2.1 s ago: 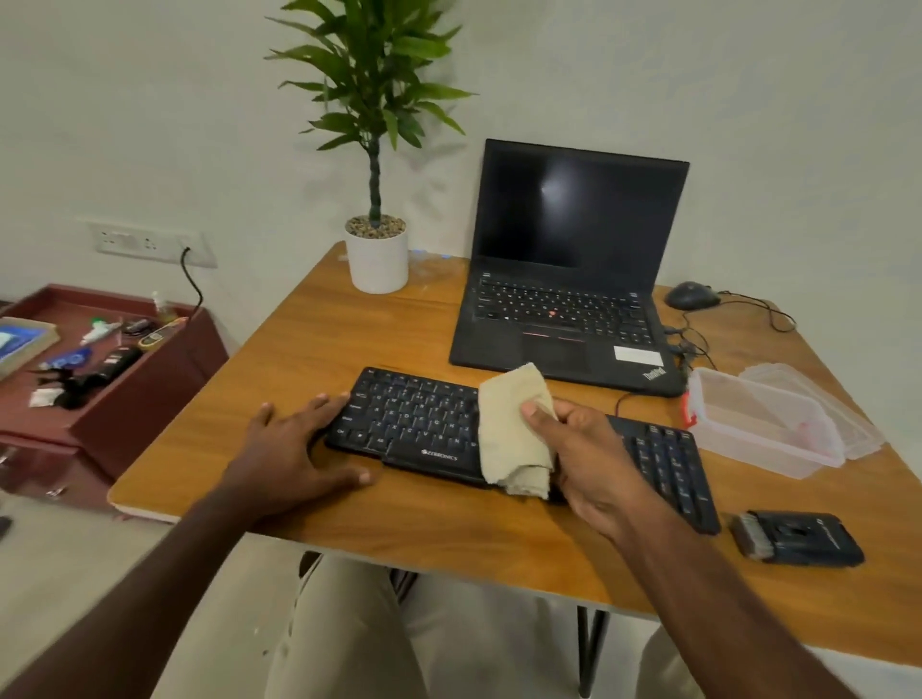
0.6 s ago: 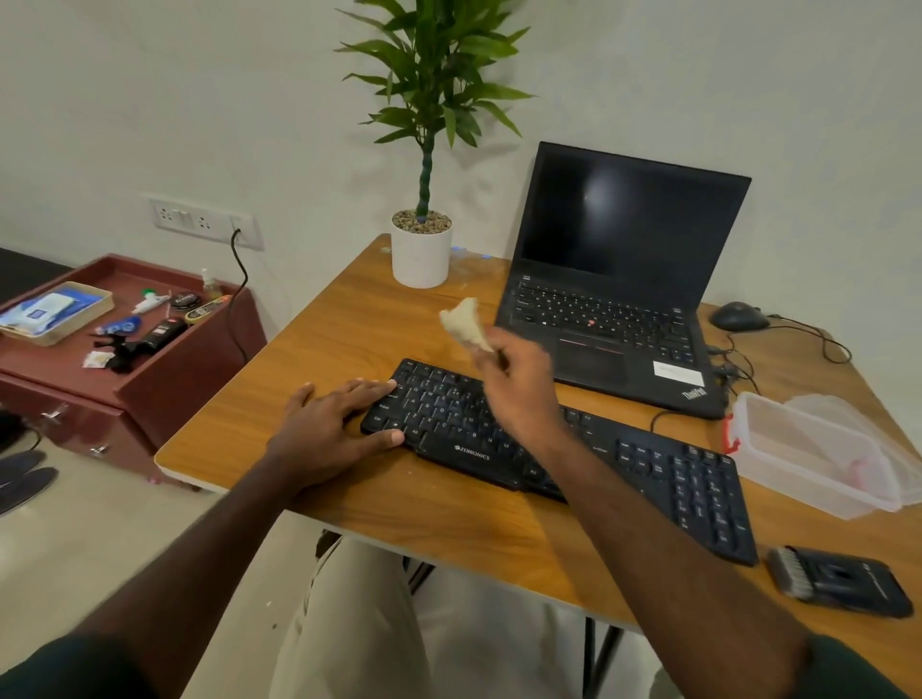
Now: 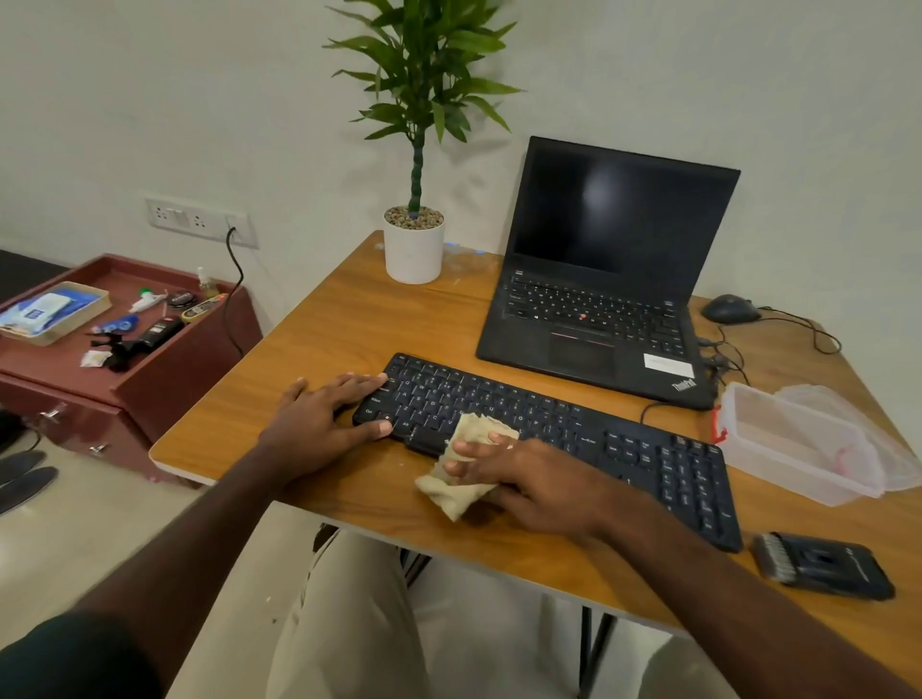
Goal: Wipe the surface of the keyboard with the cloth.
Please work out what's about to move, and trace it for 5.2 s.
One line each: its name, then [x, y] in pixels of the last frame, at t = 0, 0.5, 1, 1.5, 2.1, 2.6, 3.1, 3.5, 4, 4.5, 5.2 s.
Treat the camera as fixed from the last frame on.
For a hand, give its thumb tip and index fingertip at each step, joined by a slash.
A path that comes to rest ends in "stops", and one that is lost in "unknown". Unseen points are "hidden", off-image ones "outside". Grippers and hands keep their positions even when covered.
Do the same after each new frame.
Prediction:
beige cloth: [464, 466] [509, 346] [541, 486] [679, 397] [622, 490] [728, 380] [659, 513] [778, 460] [694, 504] [619, 487] [615, 428]
left hand: [386, 424]/[384, 374] [391, 422]/[385, 373] [390, 422]/[384, 375] [393, 422]/[389, 375] [392, 416]/[382, 374] [563, 498]/[547, 417] [578, 489]/[559, 414] [579, 489]/[560, 414] [583, 488]/[560, 415] [577, 489]/[558, 414] [575, 488]/[556, 417]
right hand: [478, 487]/[447, 471] [523, 362]/[515, 332] [561, 507]/[529, 483] [704, 405]/[682, 391] [640, 490]/[622, 461] [727, 413]/[731, 380] [672, 545]/[633, 506] [814, 451]/[793, 429] [695, 533]/[684, 485] [625, 503]/[611, 473] [599, 448]/[592, 411]

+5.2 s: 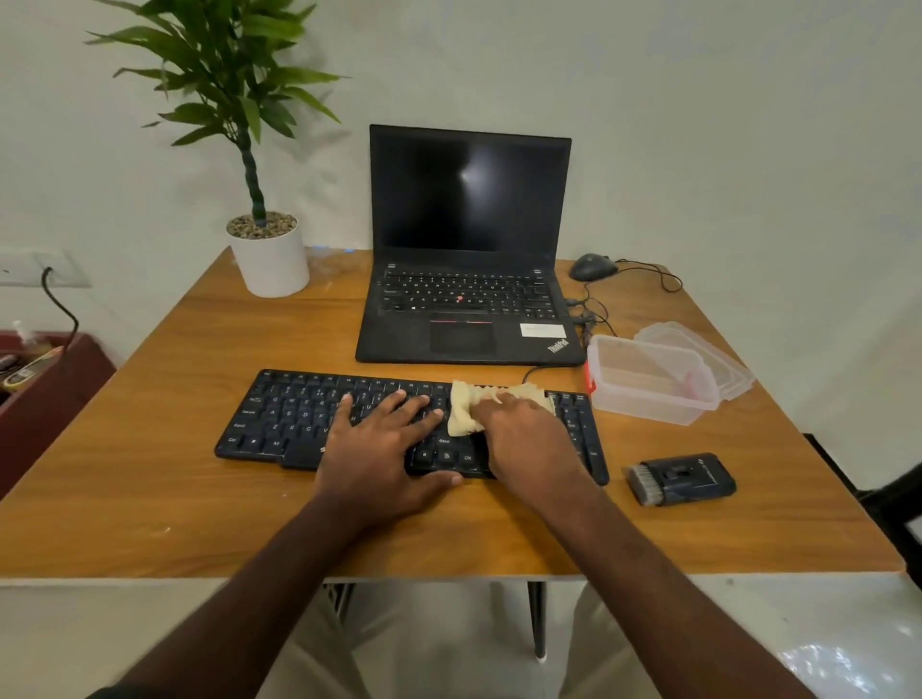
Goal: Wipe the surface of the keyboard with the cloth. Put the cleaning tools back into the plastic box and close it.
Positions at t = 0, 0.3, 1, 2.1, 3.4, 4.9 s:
beige cloth: [494, 404] [495, 438] [477, 389] [511, 389] [770, 452] [762, 474]
black external keyboard: [416, 425] [416, 425] [416, 425] [416, 425] [416, 425] [438, 405]
left hand: [463, 472]/[440, 406] [459, 471]/[439, 402] [462, 469]/[439, 401] [462, 467]/[437, 402] [587, 442]/[555, 433] [324, 376]/[291, 394]
right hand: [482, 427]/[471, 392] [494, 461]/[467, 427] [490, 388]/[477, 366] [529, 401]/[506, 379] [792, 420]/[793, 419] [558, 442]/[576, 394]

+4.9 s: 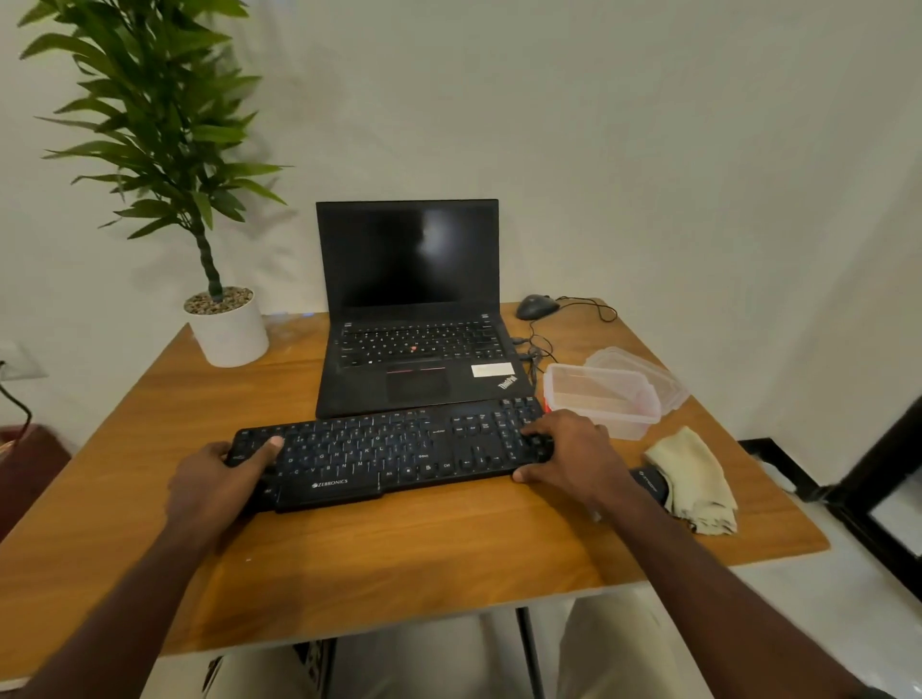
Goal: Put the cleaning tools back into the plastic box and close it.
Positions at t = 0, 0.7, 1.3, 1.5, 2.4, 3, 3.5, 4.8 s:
beige cloth: [693, 478] [693, 478] [693, 478] [693, 467] [692, 413] [599, 399] [595, 393] [607, 389]
black cleaning brush: [647, 484] [647, 484] [647, 484] [647, 484] [647, 484] [647, 484] [647, 484] [645, 418]
left hand: [281, 436]/[252, 458] [294, 505]/[239, 443] [475, 428]/[463, 410] [556, 434]/[543, 422] [554, 386]/[553, 386] [547, 375]/[539, 368] [565, 394]/[548, 377] [553, 392]/[546, 409]
right hand: [509, 472]/[522, 425] [504, 472]/[519, 426] [554, 439]/[572, 413] [630, 423]/[640, 412] [701, 385]/[693, 385] [605, 404]/[596, 390] [606, 384]/[603, 369] [614, 420]/[620, 394]

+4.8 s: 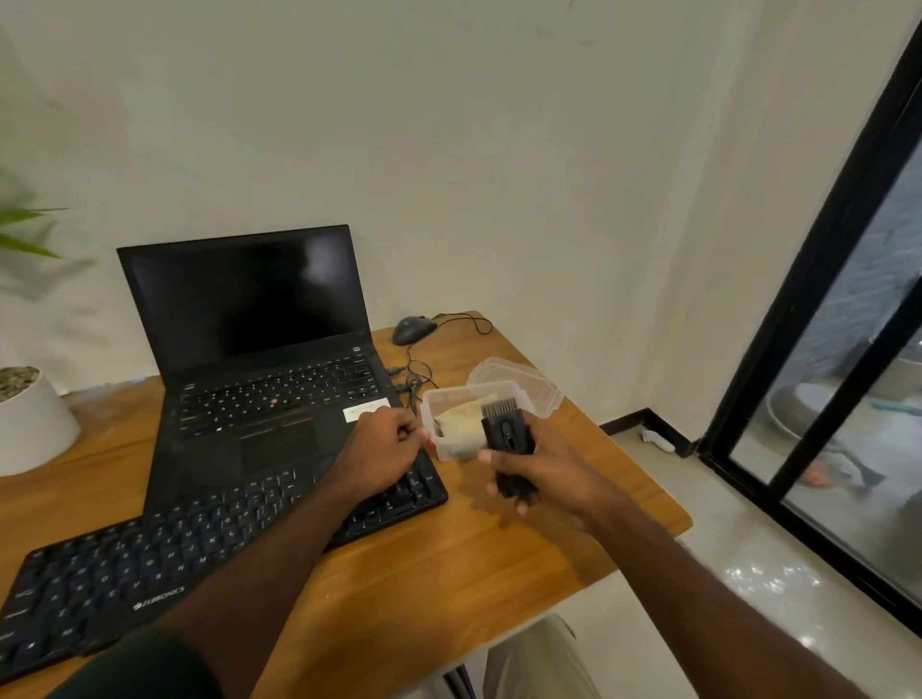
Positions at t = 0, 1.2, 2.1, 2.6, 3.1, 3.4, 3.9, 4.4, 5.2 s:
black cleaning brush: [509, 447] [493, 395] [476, 417] [476, 417] [476, 417] hidden hidden hidden hidden
clear plastic lid: [519, 386] [519, 386] [519, 386] [514, 363] [495, 370] [475, 396] [477, 408] stops
left hand: [424, 429]/[419, 450] [420, 417]/[417, 438] [433, 375]/[431, 391] [443, 374]/[443, 384] [438, 356]/[444, 375] [423, 392]/[418, 413] [427, 398]/[424, 420] [427, 414]/[427, 426] [437, 422]/[433, 448]
right hand: [481, 453]/[487, 421] [482, 410]/[483, 366] [519, 366]/[511, 358] [543, 387]/[540, 383] [552, 326]/[536, 341] [511, 378]/[514, 367] [519, 388]/[522, 393] [524, 391]/[531, 405] [526, 410]/[521, 411]

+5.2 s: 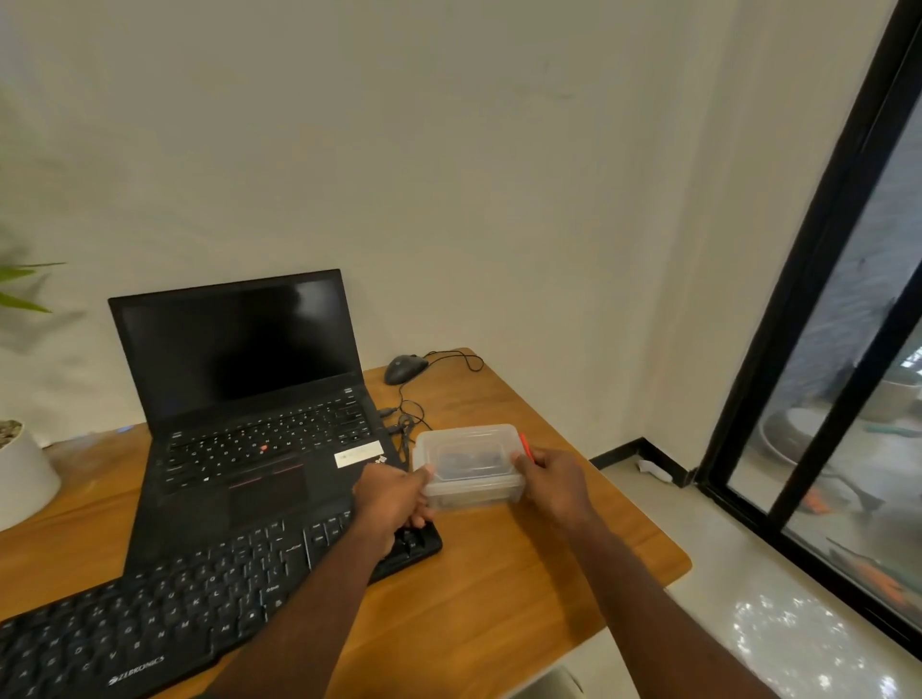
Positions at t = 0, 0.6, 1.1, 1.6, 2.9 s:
clear plastic box with red latches: [471, 474] [492, 478] [488, 480] [488, 473] [429, 379]
clear plastic lid: [470, 455] [489, 458] [486, 459] [487, 452] [430, 355]
left hand: [430, 467]/[427, 495] [447, 454]/[452, 484] [447, 470]/[443, 490] [443, 449]/[446, 482] [404, 394]/[405, 398]
right hand: [519, 452]/[515, 453] [548, 448]/[549, 437] [542, 447]/[537, 438] [535, 452]/[533, 464] [443, 392]/[445, 401]

